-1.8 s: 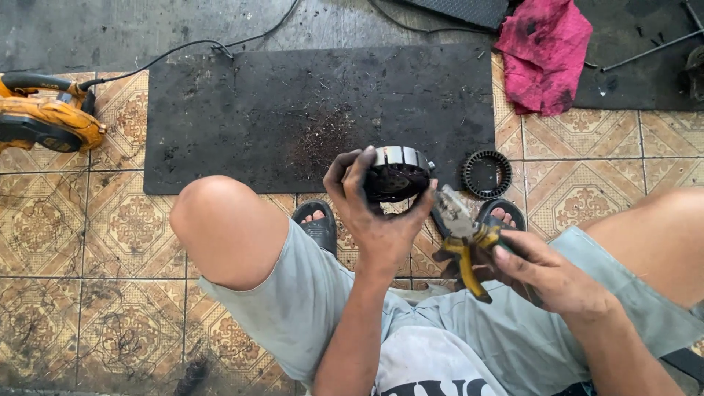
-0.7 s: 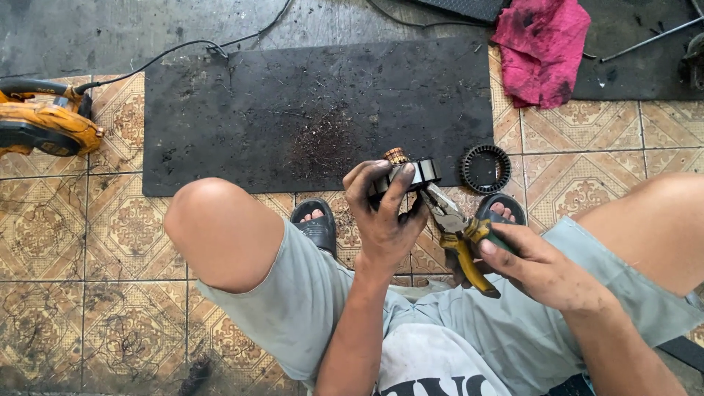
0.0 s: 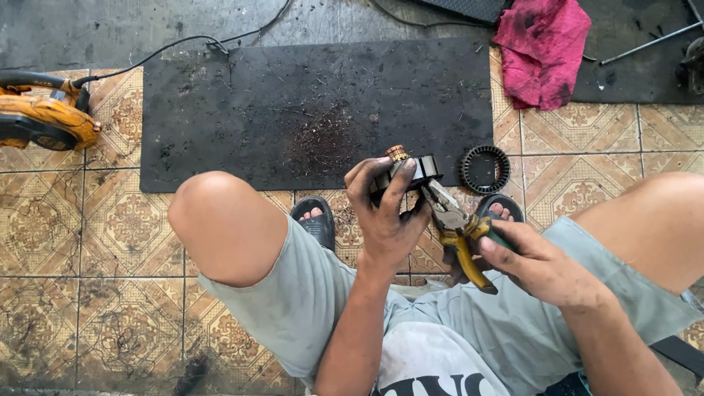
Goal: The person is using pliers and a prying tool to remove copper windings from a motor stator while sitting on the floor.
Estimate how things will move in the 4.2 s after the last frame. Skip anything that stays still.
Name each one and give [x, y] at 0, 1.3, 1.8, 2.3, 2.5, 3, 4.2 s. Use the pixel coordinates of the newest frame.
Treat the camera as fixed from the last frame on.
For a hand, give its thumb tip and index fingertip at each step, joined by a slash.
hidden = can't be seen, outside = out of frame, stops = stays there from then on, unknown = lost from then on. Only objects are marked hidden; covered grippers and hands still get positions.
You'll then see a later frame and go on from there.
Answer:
left hand: [422, 186]/[407, 165] [416, 190]/[404, 169] [420, 190]/[404, 171] [412, 175]/[409, 167] [415, 177]/[409, 171] [439, 173]/[401, 161] [408, 184]/[400, 177]
right hand: [484, 243]/[467, 250] [489, 240]/[472, 257] [485, 237]/[469, 254] [479, 231]/[454, 242] [477, 230]/[463, 251] [458, 242]/[468, 263] [468, 231]/[473, 265]

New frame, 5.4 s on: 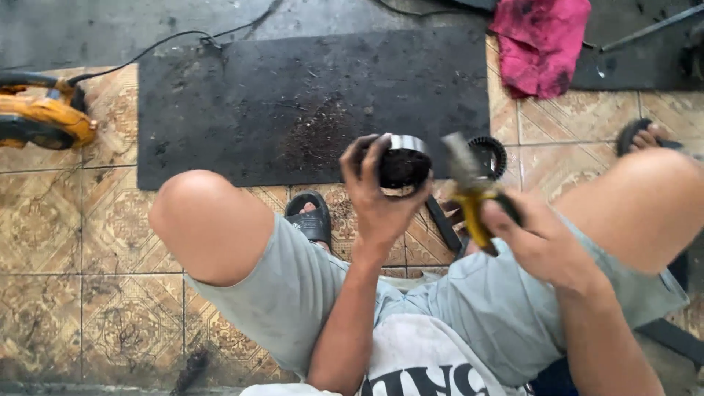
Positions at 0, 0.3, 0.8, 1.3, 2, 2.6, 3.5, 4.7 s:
yellow-handled pliers: [473, 191] [441, 219] [439, 215] [445, 217] [582, 152] [440, 228] [445, 224] [443, 222]
left hand: [426, 173]/[384, 139] [426, 171]/[384, 149] [412, 178]/[381, 155] [419, 180]/[385, 157] [422, 174]/[375, 142] [416, 181]/[372, 170] [420, 187]/[385, 162] [413, 178]/[382, 153]
right hand: [483, 207]/[472, 228] [454, 224]/[469, 254] [455, 208]/[469, 247] [459, 225]/[472, 253] [615, 176]/[596, 150] [464, 229]/[454, 248] [450, 246]/[462, 250] [463, 226]/[479, 248]

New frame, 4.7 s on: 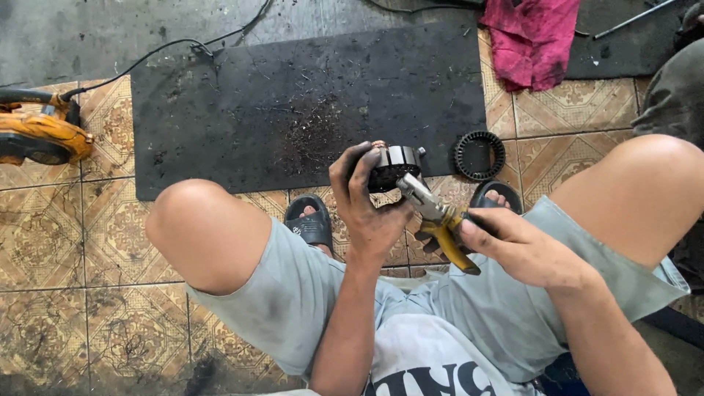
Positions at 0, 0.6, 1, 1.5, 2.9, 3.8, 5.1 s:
round metal motor stator: [393, 167] [395, 169] [398, 167] [393, 169] [393, 173] [394, 169] [388, 183]
yellow-handled pliers: [441, 220] [447, 218] [442, 211] [439, 206] [440, 231] [442, 209] [426, 226]
left hand: [409, 178]/[376, 154] [418, 180]/[377, 156] [420, 181]/[382, 144] [424, 182]/[371, 138] [428, 184]/[369, 161] [417, 190]/[379, 137] [365, 157]/[376, 179]
right hand: [461, 223]/[478, 245] [461, 225]/[479, 247] [438, 235]/[455, 219] [432, 228]/[456, 205] [464, 228]/[478, 261] [437, 231]/[455, 206] [419, 247]/[437, 233]

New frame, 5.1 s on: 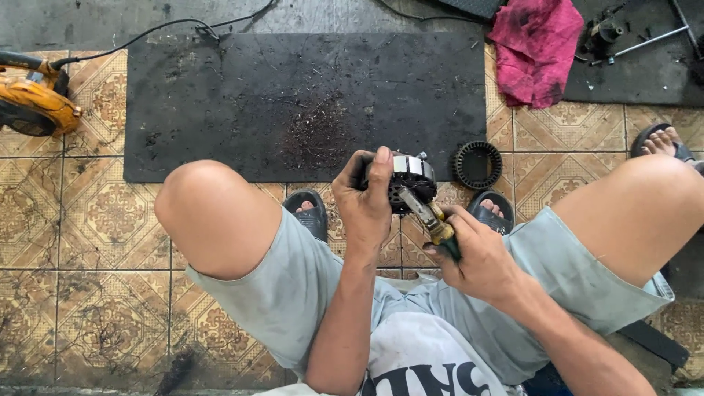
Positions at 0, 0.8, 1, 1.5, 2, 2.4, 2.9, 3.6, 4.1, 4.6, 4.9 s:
round metal motor stator: [406, 180] [392, 189] [390, 190] [389, 196] [391, 198] [403, 208] [372, 213] [389, 209] [388, 219] [413, 230] [410, 217]
yellow-handled pliers: [436, 227] [447, 241] [444, 243] [447, 244] [468, 227] [475, 230] [449, 240] [444, 228] [437, 255] [469, 241] [451, 246]
left hand: [386, 152]/[393, 175] [366, 180]/[378, 178] [368, 188]/[378, 178] [377, 199]/[381, 184] [356, 183]/[380, 186] [375, 179]/[399, 198] [353, 165]/[372, 197] [377, 163]/[385, 194] [384, 167]/[395, 201] [416, 174]/[423, 210] [415, 164]/[408, 195]
right hand: [429, 246]/[446, 234] [467, 252]/[460, 270] [463, 253]/[457, 273] [467, 252]/[452, 274] [502, 229]/[464, 256] [508, 232]/[471, 261] [449, 275]/[460, 247] [436, 257]/[456, 231] [452, 272]/[446, 275] [504, 237]/[485, 276] [476, 266]/[460, 280]

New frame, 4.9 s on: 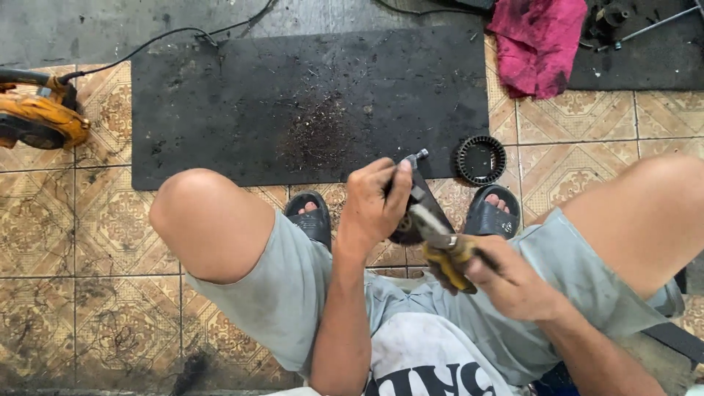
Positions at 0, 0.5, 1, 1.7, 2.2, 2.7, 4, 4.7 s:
round metal motor stator: [405, 218] [382, 187] [399, 214] [392, 203] [389, 230] [413, 222] [362, 173] [380, 176]
yellow-handled pliers: [444, 246] [489, 230] [504, 207] [444, 228] [428, 271] [455, 244] [505, 210] [429, 217]
left hand: [407, 165]/[403, 195] [357, 143]/[362, 154] [387, 168]/[406, 187] [374, 152]/[392, 183] [404, 173]/[409, 210] [417, 181]/[417, 202] [336, 148]/[352, 150] [340, 164]/[366, 167]
right hand: [469, 267]/[456, 281] [526, 236]/[469, 233] [537, 219]/[471, 216] [448, 246]/[452, 250] [459, 267]/[419, 289] [484, 250]/[432, 262] [515, 212]/[486, 205] [444, 225]/[436, 236]

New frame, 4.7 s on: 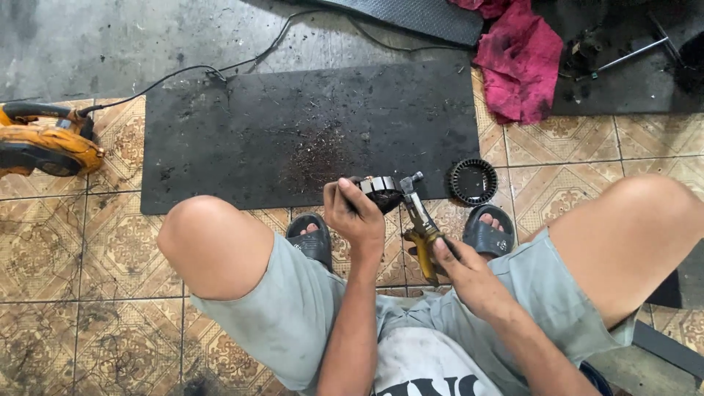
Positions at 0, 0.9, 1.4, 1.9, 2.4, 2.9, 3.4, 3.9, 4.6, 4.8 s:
round metal motor stator: [377, 194] [378, 198] [382, 212] [391, 221] [391, 216] [392, 227] [408, 250] [398, 246] [401, 201] [445, 218]
yellow-handled pliers: [425, 232] [429, 237] [427, 247] [430, 249] [428, 240] [425, 256] [463, 246] [535, 220] [527, 213] [574, 136]
left hand: [340, 183]/[364, 186] [340, 189]/[358, 187] [360, 174]/[377, 190] [401, 181]/[409, 196] [386, 177]/[396, 191] [399, 183]/[407, 198] [425, 207]/[427, 224] [417, 214]/[409, 224] [390, 178]/[410, 177] [471, 261]/[458, 201]
right hand: [438, 239]/[432, 250] [444, 243]/[418, 252] [444, 253]/[417, 261] [432, 268]/[433, 275] [426, 262]/[428, 239] [444, 267]/[428, 286] [491, 239]/[476, 280] [569, 231]/[531, 241] [562, 212]/[501, 222] [621, 135]/[570, 177]

